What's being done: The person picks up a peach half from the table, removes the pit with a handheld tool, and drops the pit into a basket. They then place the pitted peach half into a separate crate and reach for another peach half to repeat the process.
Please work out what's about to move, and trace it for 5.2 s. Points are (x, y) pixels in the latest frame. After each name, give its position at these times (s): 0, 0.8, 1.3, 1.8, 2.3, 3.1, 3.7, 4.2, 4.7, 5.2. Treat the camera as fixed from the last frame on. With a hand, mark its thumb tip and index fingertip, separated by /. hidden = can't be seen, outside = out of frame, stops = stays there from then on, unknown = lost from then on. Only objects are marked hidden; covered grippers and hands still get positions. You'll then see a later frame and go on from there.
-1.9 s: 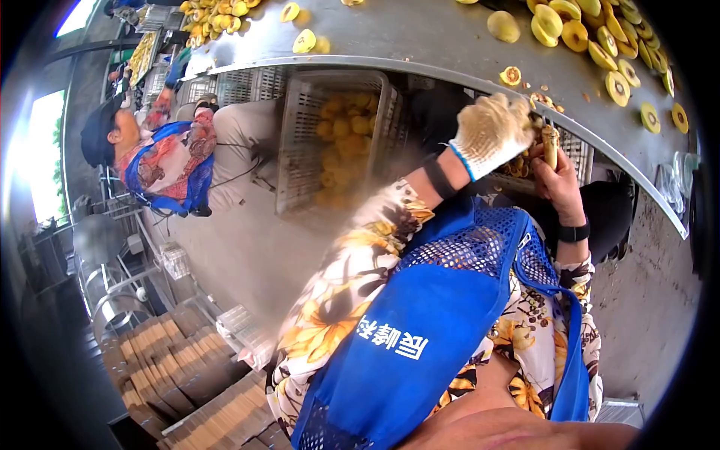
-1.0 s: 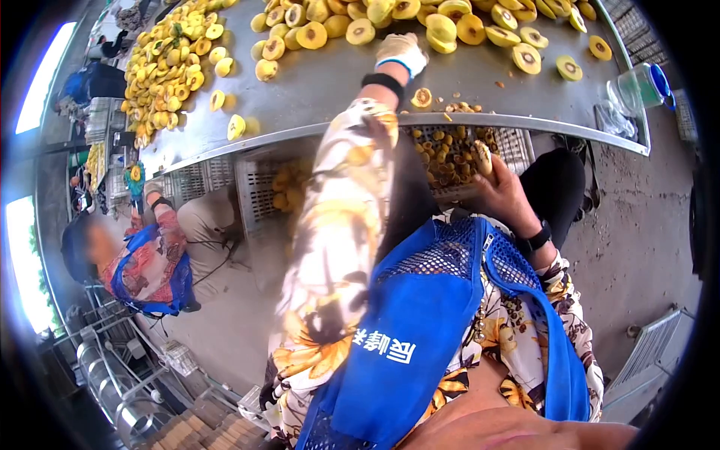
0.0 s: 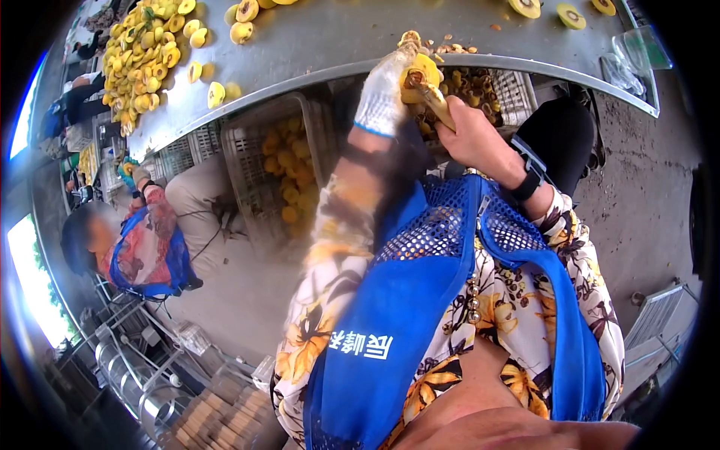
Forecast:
wooden-handled pitting tool: (435, 102) (434, 112) (435, 109) (443, 101) (475, 41) (435, 85) (427, 106) (424, 113) stops
yellow peach half: outside outside outside outside (391, 4) (413, 66) (417, 78) (411, 83) (421, 84) (398, 72)
left hand: (409, 49)/(426, 54) (406, 58)/(417, 64) (379, 44)/(397, 45) outside (394, 18)/outside (406, 64)/(401, 52) (399, 53)/(410, 54) (397, 46)/(418, 59) (411, 58)/(424, 69) (366, 41)/(396, 52)
right hand: (440, 123)/(448, 116) (431, 139)/(427, 133) (438, 143)/(430, 137) (440, 124)/(440, 120) (464, 54)/(453, 52) (438, 109)/(447, 98) (437, 130)/(438, 114) (421, 140)/(422, 133) (425, 151)/(419, 143) (424, 155)/(419, 143)

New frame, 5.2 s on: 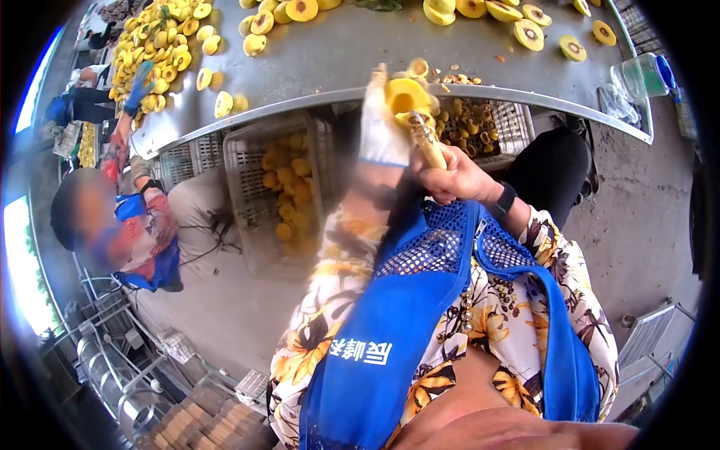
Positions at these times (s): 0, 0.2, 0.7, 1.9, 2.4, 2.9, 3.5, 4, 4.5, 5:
wooden-handled pitting tool: (428, 144) (440, 150) (445, 148) (444, 129) (436, 142) (434, 142) (435, 148) (434, 146) (446, 152) (495, 112)
yellow peach half: (406, 99) (306, 126) hidden hidden hidden hidden hidden hidden hidden hidden
yellow peach half: (441, 4) (441, 4) outside (428, 110) (424, 117) (430, 113) (430, 121) (413, 108) hidden hidden
yellow peach half: (439, 17) (439, 17) (439, 17) (439, 17) (439, 17) (439, 17) (439, 17) (439, 17) (439, 17) (447, 38)
left hand: (379, 67)/(406, 80) (275, 105)/(298, 108) (452, 1)/outside (420, 75)/(436, 91) (413, 84)/(424, 94) (419, 86)/(426, 96) (426, 93)/(431, 100) (386, 80)/(408, 89) (363, 40)/(355, 31) (443, 27)/(439, 26)
right hand: (425, 179)/(421, 168) (432, 165)/(434, 161) (445, 168)/(455, 159) (448, 150)/(453, 142) (432, 162)/(432, 157) (432, 163)/(431, 158) (432, 172)/(429, 166) (429, 180)/(425, 171) (444, 170)/(445, 166) (478, 120)/(481, 112)

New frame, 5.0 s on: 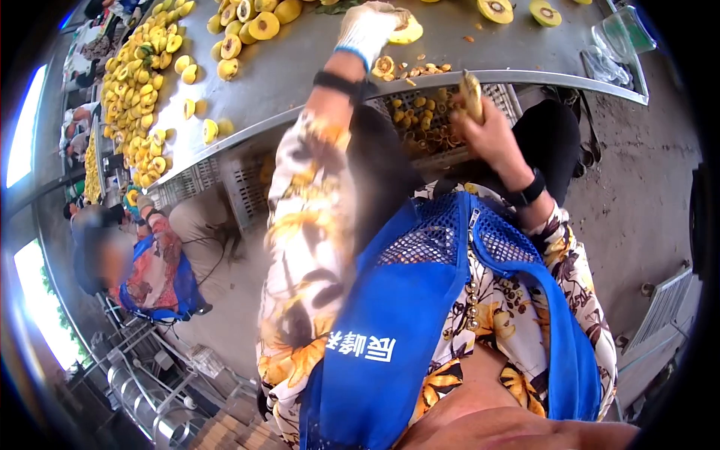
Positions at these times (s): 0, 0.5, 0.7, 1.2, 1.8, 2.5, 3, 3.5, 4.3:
wooden-handled pitting tool: (472, 97) (426, 88) (425, 109) (422, 133) (420, 136) (437, 148) (470, 133) (549, 88) (449, 120)
yellow peach half: (405, 29) (403, 101) (397, 100) (404, 112) (413, 109) (287, 156) hidden hidden hidden
yellow peach half: hidden hidden hidden hidden hidden hidden outside (417, 9) (425, 100)
left hand: (403, 18)/(401, 17) (385, 81)/(395, 75) (378, 76)/(389, 73) (389, 79)/(411, 86) (405, 92)/(409, 97) (278, 123)/(272, 128) outside (446, 1)/outside (409, 82)/(418, 77)
right hand: (456, 108)/(458, 99) (415, 102)/(432, 83) (423, 131)/(435, 120) (425, 148)/(431, 141) (419, 162)/(418, 156) (438, 169)/(444, 157) (469, 151)/(473, 143) (526, 91)/(530, 83) (446, 137)/(459, 131)

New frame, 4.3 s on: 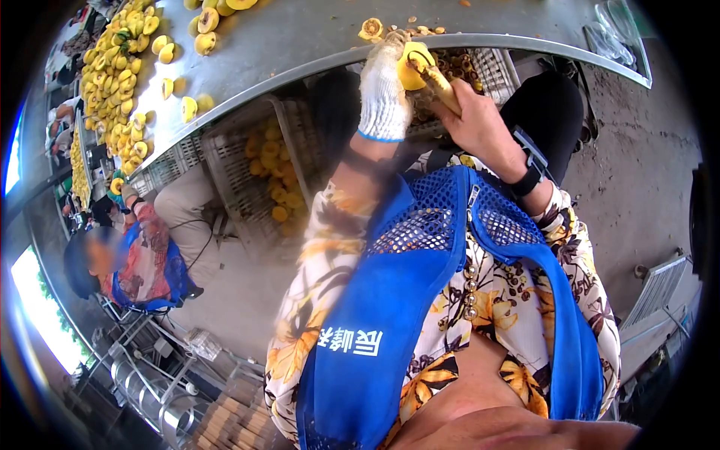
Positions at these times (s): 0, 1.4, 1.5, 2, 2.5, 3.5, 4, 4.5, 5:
wooden-handled pitting tool: (441, 87) (435, 110) (444, 110) (403, 74) (440, 47) (414, 101) (420, 86) (414, 101) (411, 106)
yellow peach half: hidden hidden hidden (366, 72) (407, 55) (396, 67) (405, 57) (401, 67) (404, 74)
left hand: (395, 45)/(406, 40) outside outside (323, 27)/(369, 37) (370, 29)/(402, 32) (373, 42)/(391, 44) (381, 39)/(387, 37) (380, 36)/(398, 41) (394, 52)/(408, 55)
right hand: (438, 105)/(452, 99) (447, 129)/(445, 110) (457, 129)/(458, 110) (401, 95)/(416, 81) (416, 63)/(417, 56) (413, 121)/(419, 106) (418, 109)/(427, 97) (408, 122)/(408, 107) (404, 138)/(402, 130)

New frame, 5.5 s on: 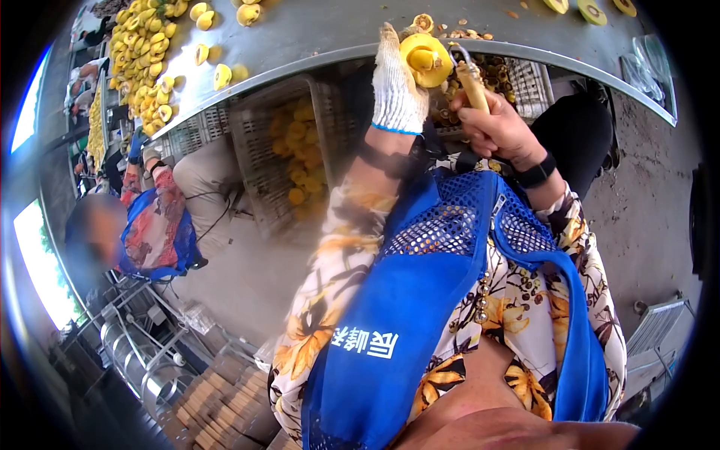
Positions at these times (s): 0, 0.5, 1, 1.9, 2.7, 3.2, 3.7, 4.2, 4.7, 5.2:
wooden-handled pitting tool: (472, 87) (472, 100) (433, 103) (474, 112) (526, 78) (486, 91) (474, 102) (469, 107) (471, 111) (467, 107)
yellow peach half: (425, 60) (430, 67) (411, 65) (306, 121) hidden hidden hidden hidden hidden hidden
yellow peach half: hidden hidden hidden outside outside (464, 57) (453, 72) (464, 70) (471, 78) (414, 55)
left hand: (387, 30)/(423, 39) (389, 29)/(430, 42) (375, 32)/(400, 38) (308, 98)/(294, 107) outside (445, 39)/(456, 35) (437, 36)/(460, 44) (464, 57)/(457, 47) (475, 78)/(466, 53) (357, 38)/(403, 36)
right hand: (465, 109)/(460, 101) (470, 117)/(472, 103) (430, 124)/(439, 113) (483, 126)/(489, 121) (517, 99)/(526, 88) (477, 108)/(492, 105) (474, 119)/(478, 111) (463, 126)/(464, 123) (464, 142)/(461, 136) (468, 125)/(472, 120)

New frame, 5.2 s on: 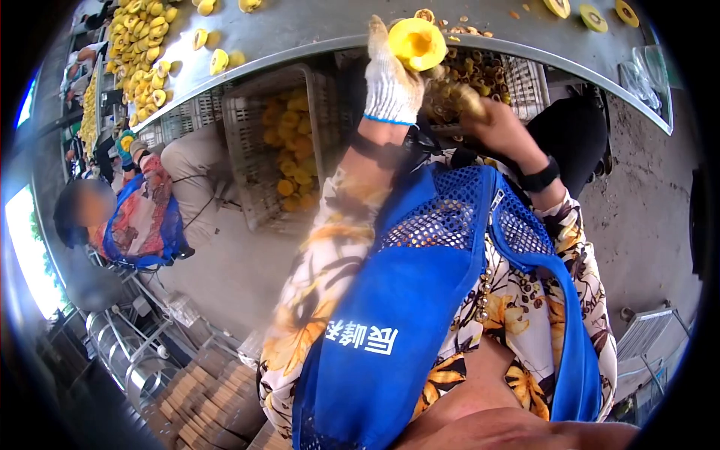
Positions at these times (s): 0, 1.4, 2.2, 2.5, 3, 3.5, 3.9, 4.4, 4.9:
wooden-handled pitting tool: (466, 100) outside (512, 57) (476, 64) (470, 80) (475, 84) (471, 95) (457, 102) (459, 102)
yellow peach half: hidden (429, 16) (441, 37) (437, 47) (455, 58) (460, 61) (452, 63) (459, 67) (466, 73)
left hand: (361, 23)/(407, 25) outside/(437, 2) (410, 15)/(438, 15) (405, 22)/(431, 24) (434, 33)/(458, 41) (439, 32)/(463, 43) (415, 15)/(448, 29) (442, 39)/(450, 44) (455, 41)/(470, 48)
right hand: (466, 117)/(471, 113) (483, 10)/outside (494, 67)/(503, 75) (475, 82)/(488, 82) (461, 102)/(481, 99) (466, 105)/(485, 102) (462, 111)/(474, 113) (452, 117)/(456, 105) (444, 121)/(450, 119)

